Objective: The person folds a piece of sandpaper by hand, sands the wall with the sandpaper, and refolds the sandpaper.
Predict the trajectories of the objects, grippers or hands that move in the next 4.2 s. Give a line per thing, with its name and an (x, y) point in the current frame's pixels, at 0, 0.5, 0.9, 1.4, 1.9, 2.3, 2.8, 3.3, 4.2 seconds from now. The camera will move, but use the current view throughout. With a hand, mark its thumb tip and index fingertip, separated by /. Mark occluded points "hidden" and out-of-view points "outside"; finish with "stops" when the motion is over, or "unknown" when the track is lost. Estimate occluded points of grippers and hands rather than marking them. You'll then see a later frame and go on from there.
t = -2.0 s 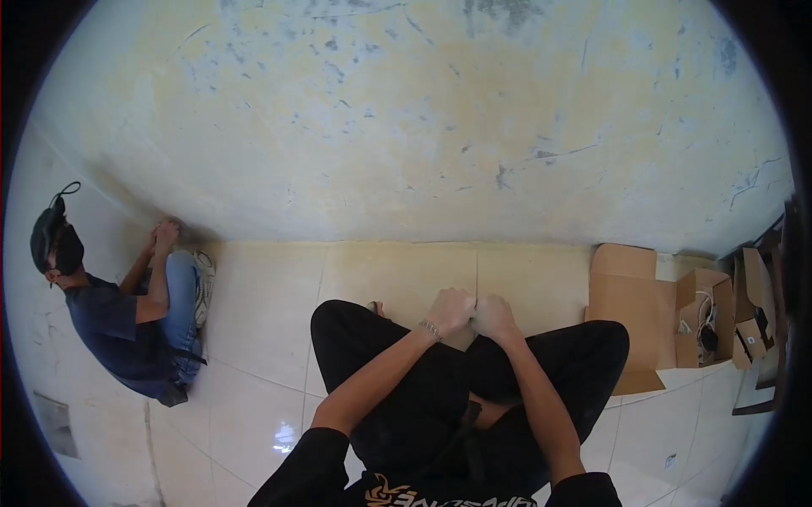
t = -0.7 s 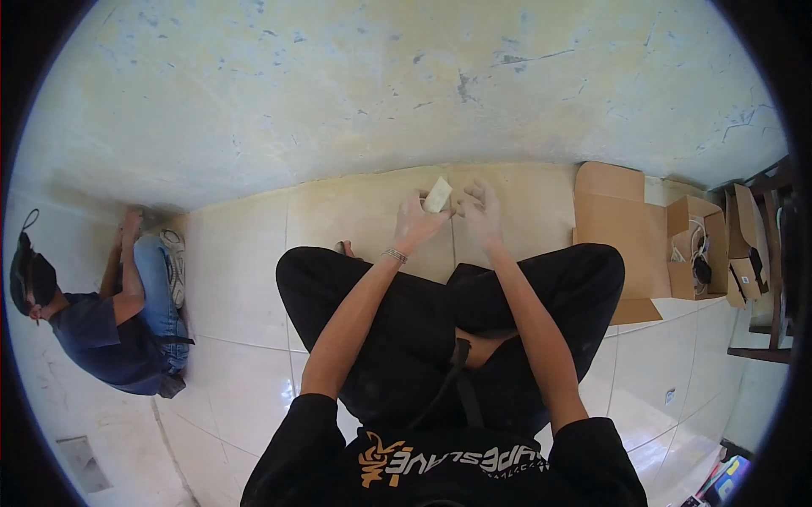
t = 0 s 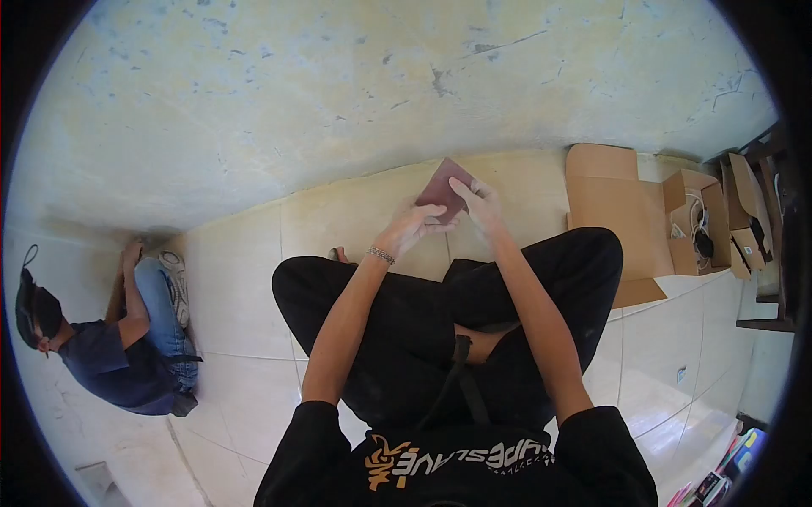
maroon sandpaper sheet with pale backing: (444, 190) (447, 182) (468, 189) (456, 198) (448, 204) (448, 204) (453, 200) (456, 211) (457, 228)
left hand: (442, 203)/(448, 199) (431, 192)/(437, 196) (439, 195)/(441, 203) (420, 181)/(424, 189) (450, 200)/(443, 190) (451, 204)/(448, 188) (435, 191)/(443, 196) (434, 200)/(439, 198) (443, 198)/(453, 203)
right hand: (453, 181)/(451, 178) (444, 187)/(441, 171) (450, 180)/(454, 181) (427, 208)/(456, 194) (430, 217)/(455, 207) (430, 218)/(446, 199) (425, 211)/(432, 197) (439, 203)/(447, 218) (447, 191)/(439, 219)

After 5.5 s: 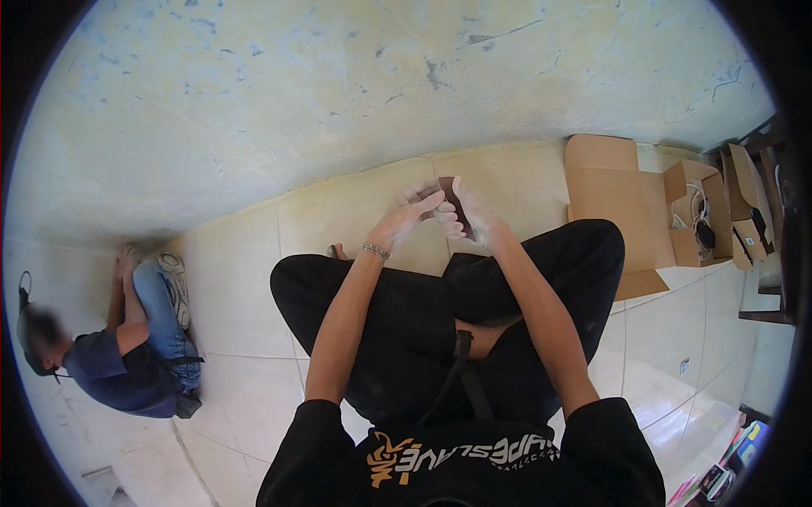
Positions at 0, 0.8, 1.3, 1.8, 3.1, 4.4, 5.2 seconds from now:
maroon sandpaper sheet with pale backing: (454, 205) (455, 212) (457, 196) (451, 194) (452, 196) (441, 187) outside
left hand: (440, 191)/(450, 183) (439, 193)/(440, 201) (444, 195)/(446, 194) (437, 189)/(439, 197) (435, 191)/(430, 186) (426, 189)/(415, 174) (441, 195)/(431, 186)
right hand: (451, 174)/(449, 206) (458, 168)/(426, 197) (465, 161)/(445, 181) (458, 165)/(448, 175) (455, 169)/(446, 175) (442, 173)/(440, 170) unknown

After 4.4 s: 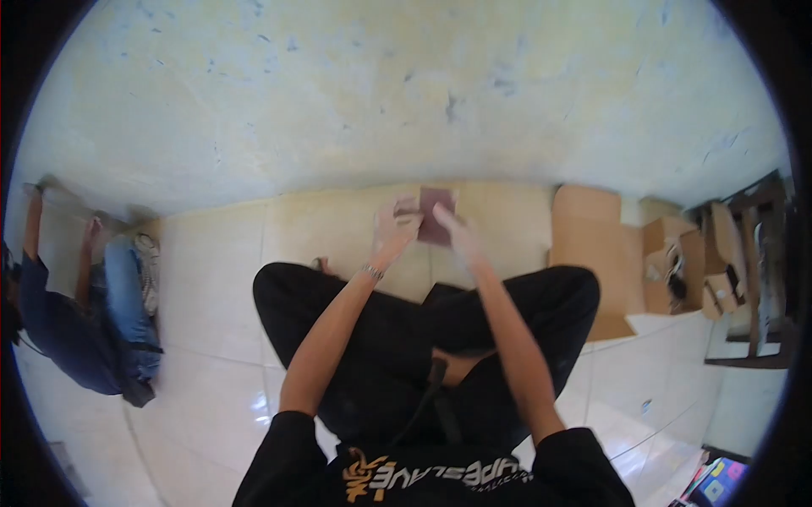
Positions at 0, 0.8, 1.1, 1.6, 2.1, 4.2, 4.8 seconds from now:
maroon sandpaper sheet with pale backing: (435, 215) outside outside outside (524, 6) hidden hidden
left hand: (420, 216)/(411, 199) (434, 223)/(426, 213) (436, 224)/(427, 216) (438, 228)/(429, 221) (446, 232)/(435, 221) unknown
right hand: (441, 203)/(437, 199) outside outside unknown

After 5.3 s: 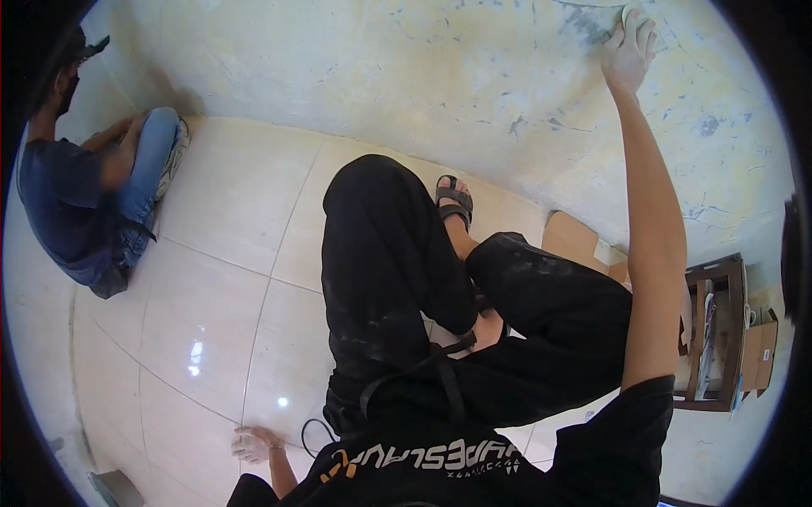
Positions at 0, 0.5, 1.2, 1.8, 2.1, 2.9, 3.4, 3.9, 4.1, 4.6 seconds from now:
maroon sandpaper sheet with pale backing: (631, 24) (629, 18) (528, 120) (522, 137) (545, 135) (556, 134) (544, 135) (546, 132) (567, 136) (533, 154)
left hand: (236, 430)/(232, 449) (236, 431)/(231, 448) (128, 183)/(110, 183) (200, 269)/(176, 271) (200, 274)/(176, 274) (203, 286)/(179, 287) (204, 290)/(180, 292) (205, 284)/(181, 286) (204, 289)/(180, 292) (206, 310)/(183, 309)
right hand: (616, 23)/(632, 8) (617, 24)/(632, 8) (522, 129)/(537, 109) (516, 143)/(534, 128) (532, 136)/(555, 130) (536, 126)/(565, 131) (530, 130)/(559, 135) (531, 128)/(560, 134) (540, 125)/(569, 133) (527, 143)/(551, 148)

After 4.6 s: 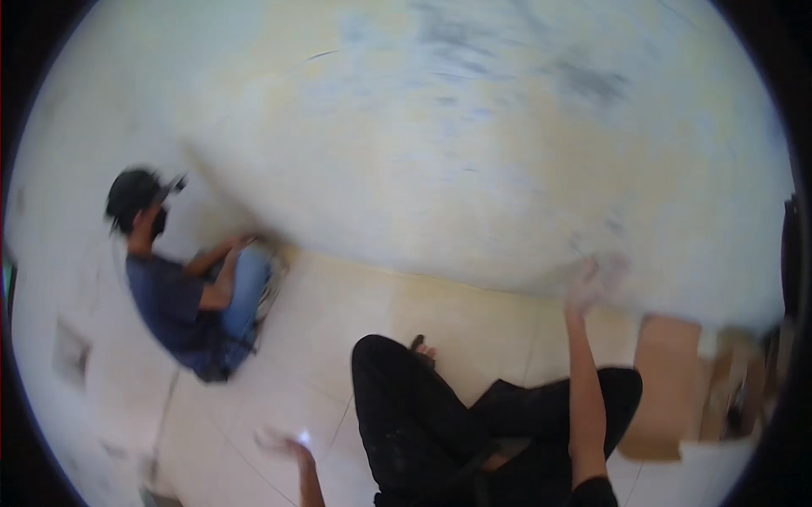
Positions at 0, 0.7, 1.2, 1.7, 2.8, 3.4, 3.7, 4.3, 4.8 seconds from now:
maroon sandpaper sheet with pale backing: (601, 270) (565, 271) (510, 258) (508, 257) (541, 282) (535, 292) (538, 293) (545, 302) (547, 304)
left hand: (282, 426)/(264, 420) (507, 300)/(497, 297) (497, 271)/(505, 269) (500, 268)/(510, 264) (522, 286)/(524, 287) (526, 293)/(529, 294) (526, 293)/(529, 296) (534, 304)/(534, 302) (529, 299)/(531, 300)
right hand: (592, 259)/(622, 255) (555, 269)/(586, 254) (504, 279)/(515, 250) (505, 279)/(514, 251) (547, 287)/(553, 277) (549, 282)/(533, 281) (561, 280)/(540, 282) (571, 284)/(551, 286) (570, 284)/(570, 280)

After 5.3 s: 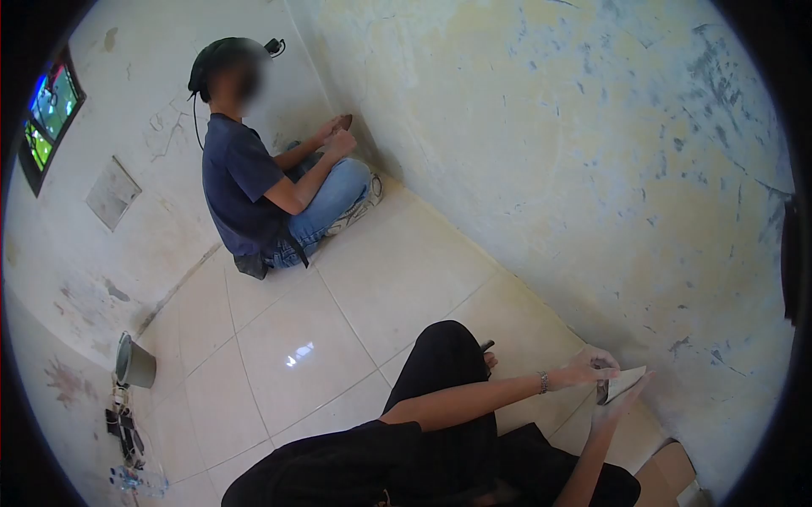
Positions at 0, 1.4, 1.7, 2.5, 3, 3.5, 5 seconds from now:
maroon sandpaper sheet with pale backing: (623, 383) (621, 356) (620, 363) (605, 351) (609, 358) (607, 366) (597, 376)
left hand: (617, 372)/(615, 373) (612, 352)/(613, 350) (612, 349)/(611, 350) (605, 333)/(600, 329) (611, 346)/(607, 337) (610, 367)/(609, 347) (588, 377)/(612, 353)
right hand: (646, 379)/(646, 368) (632, 361)/(620, 357) (629, 358)/(618, 355) (604, 354)/(620, 357) (588, 366)/(603, 351) (590, 371)/(592, 364) (587, 375)/(600, 360)

